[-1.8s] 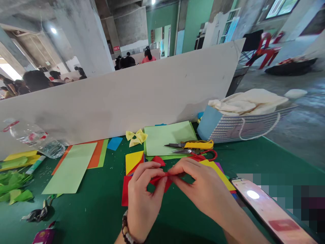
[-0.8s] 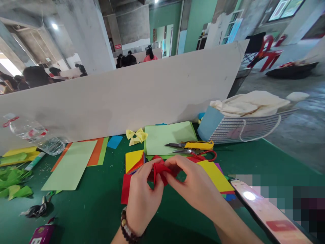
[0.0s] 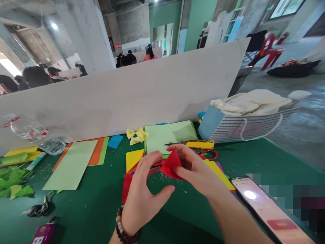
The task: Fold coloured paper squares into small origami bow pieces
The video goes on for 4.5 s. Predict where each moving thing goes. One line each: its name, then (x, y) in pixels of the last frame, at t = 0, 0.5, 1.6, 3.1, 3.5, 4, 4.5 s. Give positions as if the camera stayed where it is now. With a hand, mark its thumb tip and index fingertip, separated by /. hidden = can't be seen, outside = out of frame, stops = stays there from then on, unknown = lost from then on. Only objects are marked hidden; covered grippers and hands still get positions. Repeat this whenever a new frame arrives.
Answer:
folded red origami piece: (172, 165) (167, 174) (159, 179) (157, 172) (153, 175) (151, 181) (159, 169)
left hand: (170, 186)/(164, 157) (153, 178)/(165, 179) (152, 169)/(155, 171) (156, 170)/(160, 167) (156, 172)/(158, 169) (151, 172)/(153, 171) (144, 165)/(142, 146)
right hand: (173, 166)/(167, 150) (168, 164)/(164, 167) (162, 172)/(160, 172) (165, 171)/(166, 175) (166, 176)/(162, 178) (168, 169)/(168, 160) (169, 169)/(172, 176)

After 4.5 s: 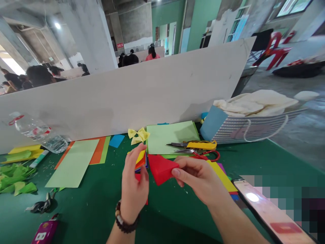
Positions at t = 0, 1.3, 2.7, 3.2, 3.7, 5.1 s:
folded red origami piece: (161, 169) (169, 185) (166, 174) (171, 175) (174, 173) (166, 176)
left hand: (146, 164)/(144, 146) (168, 171)/(164, 176) (156, 164)/(157, 163) (162, 170)/(164, 169) (167, 171)/(165, 166) (162, 169)/(165, 167)
right hand: (170, 169)/(174, 176) (167, 169)/(169, 177) (168, 175)/(165, 166) (172, 175)/(166, 169) (171, 174)/(169, 169) (171, 169)/(164, 167)

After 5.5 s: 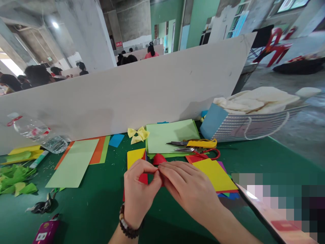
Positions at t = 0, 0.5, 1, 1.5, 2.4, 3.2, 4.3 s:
folded red origami piece: (160, 174) (162, 179) (161, 183) (162, 185) (165, 181) (163, 187) (171, 177)
left hand: (158, 171)/(159, 175) (159, 170)/(163, 172) (156, 172)/(159, 176) (157, 176)/(159, 180) (156, 172)/(158, 179) (155, 177)/(151, 186) (157, 176)/(164, 176)
right hand: (166, 175)/(157, 171) (168, 170)/(164, 170) (166, 174)/(163, 175) (165, 177)/(163, 178) (170, 172)/(165, 170) (167, 181)/(161, 180) (175, 179)/(168, 168)

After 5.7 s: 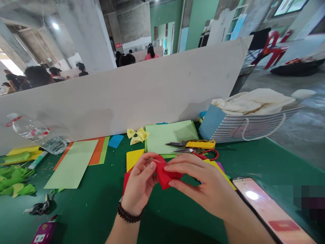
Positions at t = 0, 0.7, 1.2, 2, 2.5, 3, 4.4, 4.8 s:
folded red origami piece: (166, 174) (160, 179) (162, 158) (159, 162) stops
red paper square: (126, 183) (126, 183) (126, 183) (126, 183) (126, 183) (135, 191) (163, 196) (173, 206)
left hand: (156, 162)/(156, 158) (156, 161)/(155, 163) (95, 157)/(101, 150) (97, 161)/(103, 155) (98, 160)/(105, 155) (126, 187)/(123, 184) (149, 189)/(148, 184) (154, 197)/(159, 181)
right hand: (171, 180)/(164, 172) (168, 182)/(157, 167) (165, 158)/(162, 153) (160, 162)/(156, 156) (160, 157)/(159, 149) (175, 206)/(169, 204) (182, 201)/(169, 198) (180, 210)/(180, 206)

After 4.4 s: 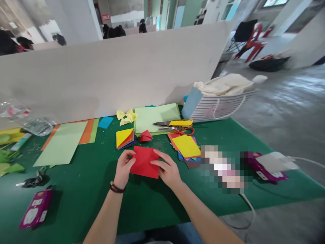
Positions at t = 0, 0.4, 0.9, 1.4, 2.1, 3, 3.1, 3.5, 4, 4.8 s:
red paper square: (146, 162) (153, 166) (152, 168) (151, 166) (157, 204) (160, 194) stops
left hand: (135, 158)/(134, 155) (138, 160)/(143, 151) (143, 166)/(144, 158) (145, 168)/(142, 155) (148, 212)/(153, 207) (152, 204)/(158, 192) stops
right hand: (160, 164)/(150, 162) (158, 168)/(158, 166) (160, 171)/(158, 168) (160, 169)/(156, 164) (169, 204)/(158, 195) (162, 187)/(165, 190) (162, 187)/(165, 189) stops

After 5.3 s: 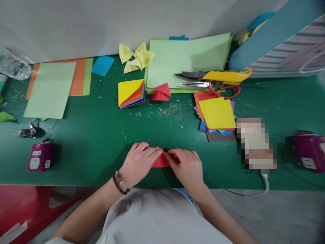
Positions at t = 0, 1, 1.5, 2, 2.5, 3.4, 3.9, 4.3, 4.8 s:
left hand: (156, 157)/(162, 151) (155, 157)/(162, 151) (155, 160)/(161, 152) (155, 157)/(160, 152) (155, 157)/(156, 158) (154, 157)/(154, 158) (153, 167)/(157, 157) stops
right hand: (168, 153)/(169, 156) (163, 164)/(164, 164) (162, 164)/(163, 166) (159, 165)/(159, 168) (156, 166)/(156, 168) (141, 165)/(143, 169) (170, 171)/(167, 167) (165, 174)/(158, 173) (173, 165)/(168, 164)

